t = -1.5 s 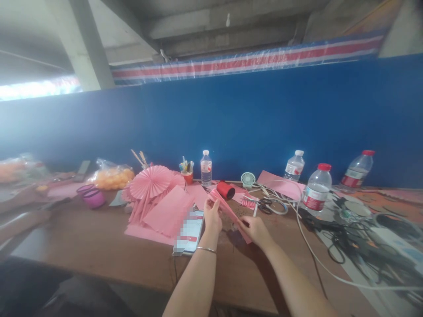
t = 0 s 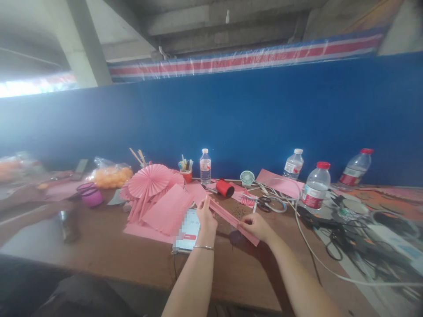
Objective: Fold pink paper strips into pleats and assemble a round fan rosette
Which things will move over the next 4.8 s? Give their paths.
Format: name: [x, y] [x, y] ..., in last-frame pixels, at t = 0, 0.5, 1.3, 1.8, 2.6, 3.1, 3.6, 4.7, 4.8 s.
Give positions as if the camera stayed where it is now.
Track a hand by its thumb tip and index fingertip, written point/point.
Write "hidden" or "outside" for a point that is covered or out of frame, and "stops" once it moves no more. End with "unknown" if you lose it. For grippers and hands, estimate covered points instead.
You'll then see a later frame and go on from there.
pleated pink paper strip: [233, 220] [238, 208] [242, 214] [242, 212] [243, 211] [243, 211] stops
left hand: [208, 197]/[210, 199] [238, 209]/[238, 205] [240, 211]/[240, 211] [241, 213]/[240, 212] [244, 213]/[243, 209] [244, 212]/[243, 209] [246, 214]/[244, 209] stops
right hand: [239, 224]/[242, 232] [242, 212]/[240, 220] [243, 211]/[244, 215] [243, 211]/[245, 216] [246, 207]/[245, 211] stops

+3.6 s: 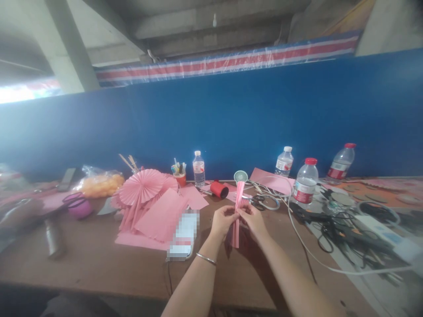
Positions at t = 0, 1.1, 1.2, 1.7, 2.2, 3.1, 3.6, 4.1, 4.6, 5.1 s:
right hand: [238, 209]/[239, 208] [241, 208]/[240, 209] [241, 208]/[240, 210] [236, 212]/[237, 212] [246, 205]/[245, 206] [248, 202]/[249, 202] [247, 205]/[252, 205] [245, 204]/[248, 202] [241, 206]/[241, 207] [241, 206]/[241, 209]

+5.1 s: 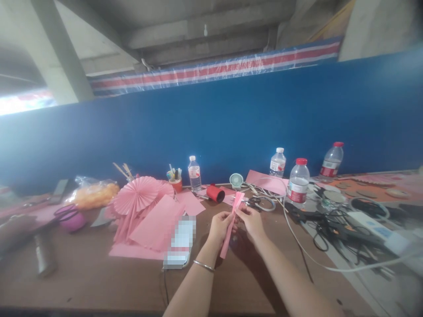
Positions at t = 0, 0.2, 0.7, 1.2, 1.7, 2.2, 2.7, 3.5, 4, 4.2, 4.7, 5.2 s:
pleated pink paper strip: [232, 222] [232, 222] [234, 225] [236, 227] [238, 219] [243, 214] [247, 210] [250, 211] [242, 213] [250, 216] [231, 210] [226, 205]
left hand: [233, 214]/[235, 219] [234, 214]/[235, 219] [236, 217]/[237, 222] [238, 221]/[238, 225] [240, 221]/[242, 226] [240, 223]/[243, 225] [237, 220]/[236, 221] [237, 224]/[240, 220] [237, 221]/[238, 229] [239, 226]/[241, 232] [227, 220]/[227, 217] [228, 216]/[224, 210]
right hand: [236, 210]/[237, 212] [237, 210]/[239, 210] [235, 211]/[238, 217] [258, 199]/[255, 202] [240, 207]/[242, 214] [246, 203]/[247, 211] [251, 202]/[252, 209] [255, 201]/[255, 208] [241, 209]/[240, 213] [259, 200]/[254, 204] [261, 211]/[256, 198] [239, 223]/[237, 225]

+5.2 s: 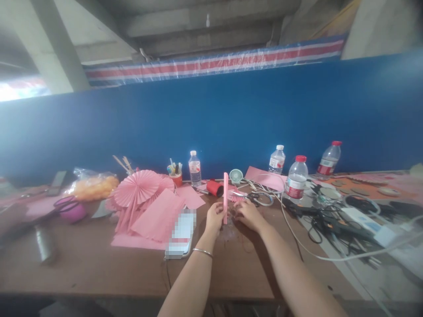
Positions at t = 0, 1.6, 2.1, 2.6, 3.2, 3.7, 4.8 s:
pleated pink paper strip: [225, 200] [233, 210] [230, 205] [232, 209] [227, 206] [228, 203] [228, 199]
left hand: [227, 211]/[224, 205] [233, 212]/[233, 208] [227, 207]/[224, 206] [226, 207]/[225, 207] [224, 203]/[226, 207] [226, 208]/[227, 206] [231, 211]/[229, 209]
right hand: [237, 218]/[236, 219] [234, 206]/[236, 209] [233, 208]/[233, 206] [233, 212]/[232, 210] [231, 207]/[230, 207] [231, 207]/[231, 209] [232, 207]/[232, 204]

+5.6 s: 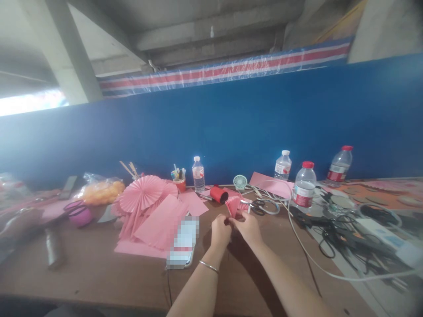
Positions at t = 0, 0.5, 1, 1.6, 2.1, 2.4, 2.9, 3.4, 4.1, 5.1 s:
pleated pink paper strip: [233, 209] [238, 210] [242, 210] [242, 208] [244, 208] [244, 208] [243, 208] [238, 204] [237, 206] hidden
left hand: [230, 223]/[232, 222] [235, 218]/[236, 219] [237, 219]/[238, 217] [239, 218]/[238, 219] [239, 217]/[241, 216] [239, 219]/[240, 223] [238, 216]/[240, 220] [236, 216]/[237, 215] [238, 218]/[239, 219] unknown
right hand: [233, 218]/[234, 214] [236, 214]/[236, 215] [244, 209]/[240, 210] [244, 208]/[244, 214] [247, 205]/[245, 209] [247, 205]/[246, 212] [246, 205]/[245, 210] [240, 209]/[239, 208] [239, 210]/[240, 210] [251, 208]/[248, 204]

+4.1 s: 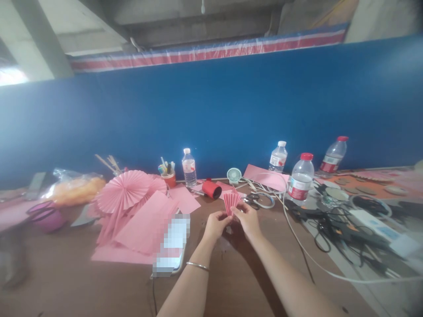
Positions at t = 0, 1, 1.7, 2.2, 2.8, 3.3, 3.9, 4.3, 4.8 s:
pleated pink paper strip: [231, 203] hidden [221, 210] [206, 203] [231, 218] [231, 219] [233, 226] [229, 219] [228, 216]
right hand: [233, 208]/[234, 207] [246, 205]/[243, 201] [255, 200]/[253, 202] [241, 192]/[238, 196] [255, 175]/[260, 176] unknown

